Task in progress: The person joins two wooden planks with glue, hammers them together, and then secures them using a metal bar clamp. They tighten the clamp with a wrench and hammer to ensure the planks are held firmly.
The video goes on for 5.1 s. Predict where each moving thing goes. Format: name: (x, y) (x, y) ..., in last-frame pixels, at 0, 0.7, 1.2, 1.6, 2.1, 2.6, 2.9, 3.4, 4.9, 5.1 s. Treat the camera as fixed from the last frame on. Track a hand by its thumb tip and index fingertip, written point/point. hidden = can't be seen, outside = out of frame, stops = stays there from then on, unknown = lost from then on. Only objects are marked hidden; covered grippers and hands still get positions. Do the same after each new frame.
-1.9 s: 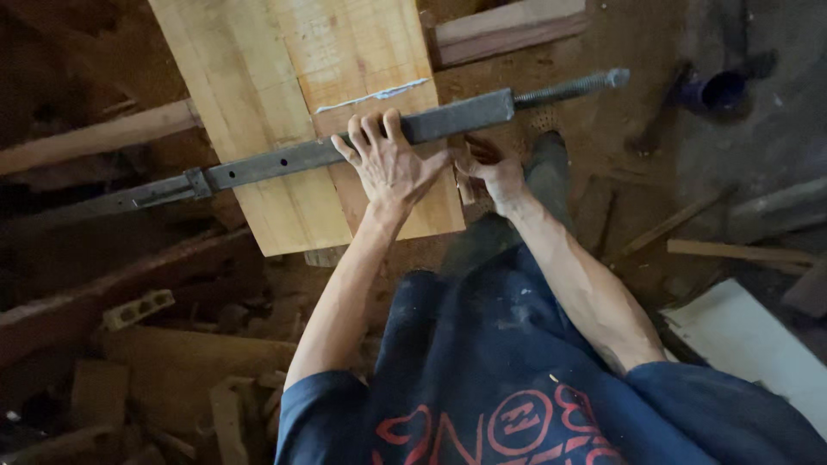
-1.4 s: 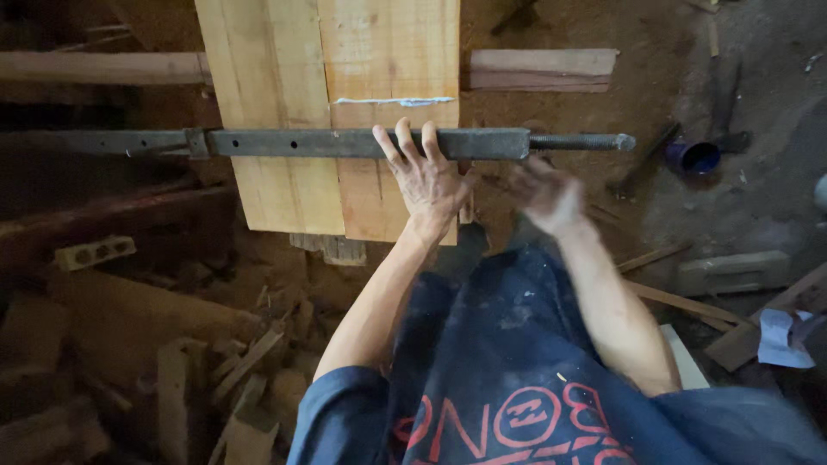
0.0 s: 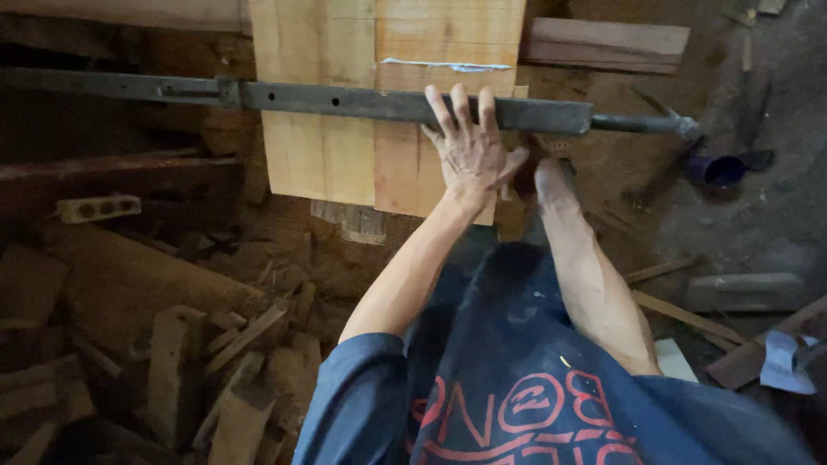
long metal bar clamp: (375, 105) (383, 105) (377, 110) (382, 108) (409, 106) (405, 101) (390, 96) (377, 106) (380, 106) (384, 101)
small pale wooden strip: (513, 139) (514, 144) (514, 144) (514, 144) (529, 151) (529, 104) (523, 99) stops
left hand: (524, 150)/(485, 88) (529, 153)/(485, 91) (525, 155)/(486, 98) (518, 158)/(487, 98) (484, 153)/(473, 96) (507, 153)/(482, 94) (518, 149)/(489, 87) (526, 156)/(487, 96) (533, 146)/(487, 99) (532, 148)/(489, 97)
right hand: (530, 131)/(518, 139) (649, 133)/(657, 133) (723, 192)/(690, 187) (620, 203)/(635, 187) (502, 176)/(518, 141) (497, 163)/(505, 145) (605, 169)/(620, 166) (733, 200)/(738, 148) (730, 238)/(722, 207) (795, 83)/(794, 73)

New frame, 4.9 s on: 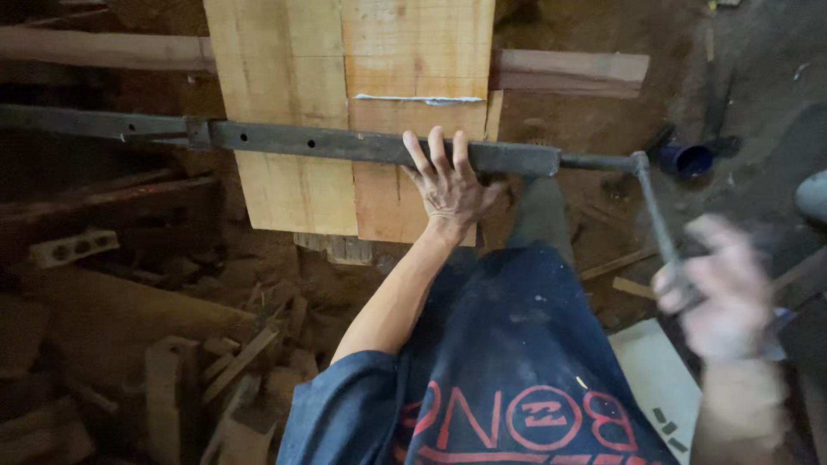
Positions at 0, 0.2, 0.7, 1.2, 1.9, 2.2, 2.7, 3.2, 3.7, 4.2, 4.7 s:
left hand: (507, 171)/(459, 132) (506, 172)/(460, 130) (503, 169)/(461, 130) (503, 174)/(459, 131) (490, 184)/(461, 134) (494, 190)/(459, 130) (495, 169)/(479, 129) (499, 175)/(479, 134) (497, 176)/(477, 137) (504, 172)/(476, 133) (451, 236)/(413, 232)
right hand: (697, 261)/(689, 229) (748, 119)/(747, 108) (666, 14)/outside (512, 198)/(505, 170) (482, 194)/(485, 181) (587, 176)/(580, 166) (639, 43)/(645, 36) (592, 139)/(590, 153) (586, 255)/(589, 266) (627, 278)/(622, 262) (616, 247)/(620, 236)

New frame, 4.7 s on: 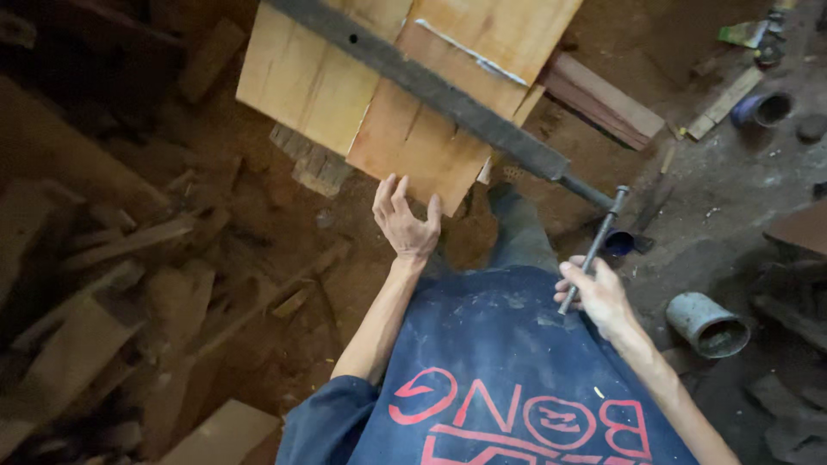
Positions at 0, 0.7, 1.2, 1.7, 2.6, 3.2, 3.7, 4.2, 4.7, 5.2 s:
left hand: (439, 196)/(408, 175) (486, 185)/(477, 171) (492, 177)/(487, 154) (500, 163)/(520, 116) (492, 160)/(505, 127) (494, 164)/(510, 115) (503, 175)/(520, 120) (502, 177)/(515, 120) (494, 168)/(516, 119) (495, 187)/(521, 119)
right hand: (566, 267)/(569, 261) (563, 262)/(572, 248) (564, 283)/(585, 256) (657, 237)/(648, 243) (667, 231)/(652, 250) (617, 297)/(652, 284) (562, 203)/(564, 197) (584, 246)/(587, 223) (482, 164)/(483, 144) (482, 167)/(480, 146)

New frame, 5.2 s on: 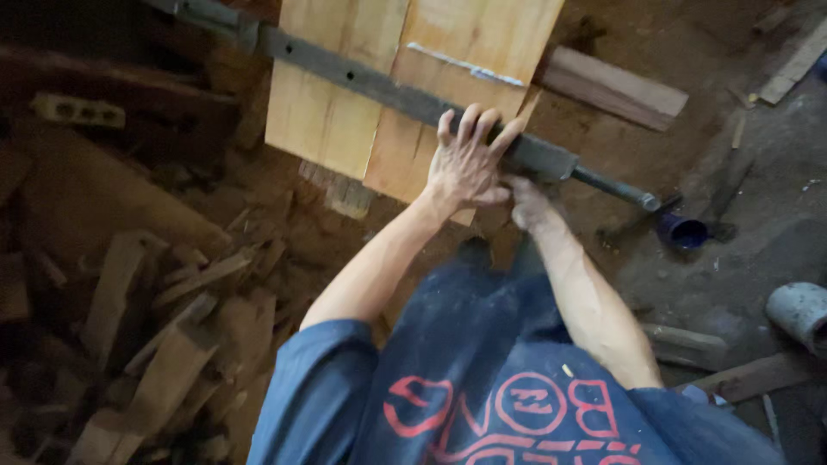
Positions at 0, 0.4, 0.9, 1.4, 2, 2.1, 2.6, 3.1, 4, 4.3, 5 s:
long metal bar clamp: (388, 92) (394, 85) (404, 84) (394, 86) (404, 70) (402, 71) (394, 88) (388, 85) (381, 77) (387, 83) (384, 96)
left hand: (504, 192)/(517, 120) (505, 186)/(519, 125) (506, 173)/(513, 121) (522, 177)/(513, 122) (521, 179)/(515, 127) (517, 179)/(515, 128) (526, 172)/(517, 121) (512, 182)/(516, 127) (519, 181)/(519, 128) (516, 177)/(518, 125) (516, 192)/(518, 126)
right hand: (496, 172)/(493, 151) (494, 174)/(495, 151) (529, 188)/(552, 155) (594, 210)/(594, 215) (741, 149)/(744, 137) (734, 112)/(748, 107) (644, 140)/(636, 132) (593, 278)/(567, 291) outside/(816, 85) (796, 22)/(788, 24) (687, 72)/(688, 77)

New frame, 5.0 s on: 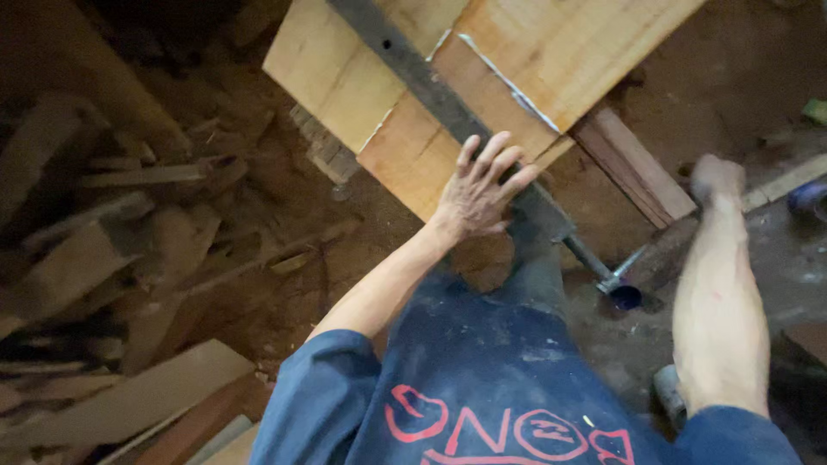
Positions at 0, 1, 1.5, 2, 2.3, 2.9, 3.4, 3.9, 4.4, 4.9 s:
claw hammer: (604, 266) (604, 266) (604, 266) (604, 266) (592, 261) (707, 376) (694, 227) (649, 160) (647, 141) (628, 153)
left hand: (508, 225)/(539, 165) (472, 261)/(457, 263) (545, 330)/(551, 317) (582, 283)/(573, 269) (541, 264)/(531, 252) (587, 274)/(577, 244) (441, 197)/(457, 178) (434, 204)/(455, 186) (439, 195)/(450, 183) (442, 198)/(454, 186)
right hand: (699, 166)/(697, 170) (528, 336)/(523, 334) (544, 329)/(545, 330) (580, 262)/(575, 272) (585, 270)/(573, 264) (687, 353)/(680, 342) (689, 220)/(671, 192) (646, 150)/(639, 129) (652, 140)/(642, 122) (635, 151)/(628, 135)

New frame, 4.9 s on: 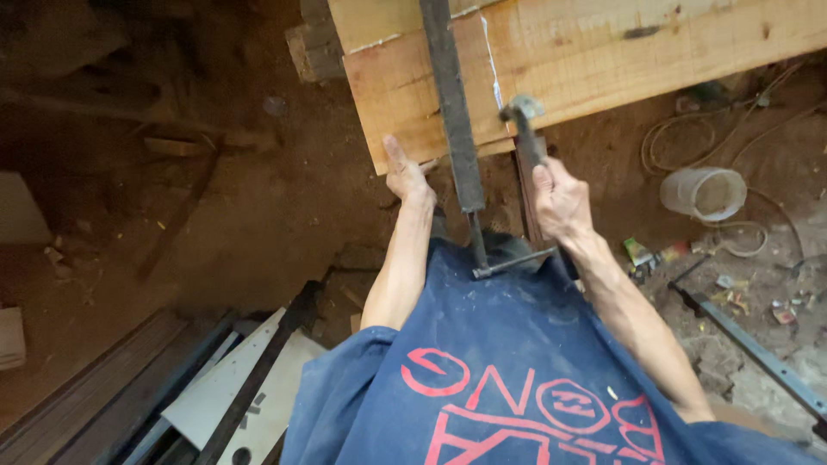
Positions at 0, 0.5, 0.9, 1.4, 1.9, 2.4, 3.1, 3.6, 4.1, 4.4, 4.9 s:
claw hammer: (536, 168) (544, 153) (541, 158) (521, 164) (517, 163) (516, 158) (497, 117) (552, 151) (550, 154) (549, 155) (536, 166)
left hand: (388, 140)/(397, 141) (388, 137)/(398, 139) (391, 140)/(407, 142) (392, 141)/(400, 141) (391, 143)/(400, 146) (394, 138)/(407, 141) (375, 115)/(385, 141) stops
right hand: (540, 171)/(539, 161) (542, 167)/(543, 152) (539, 171)/(541, 155) (524, 176)/(526, 163) (518, 177)/(520, 164) (519, 170)/(520, 156) (498, 123)/(499, 110) (552, 170)/(554, 157) (546, 166)/(553, 148) (542, 167)/(547, 151) (531, 174)/(538, 162)

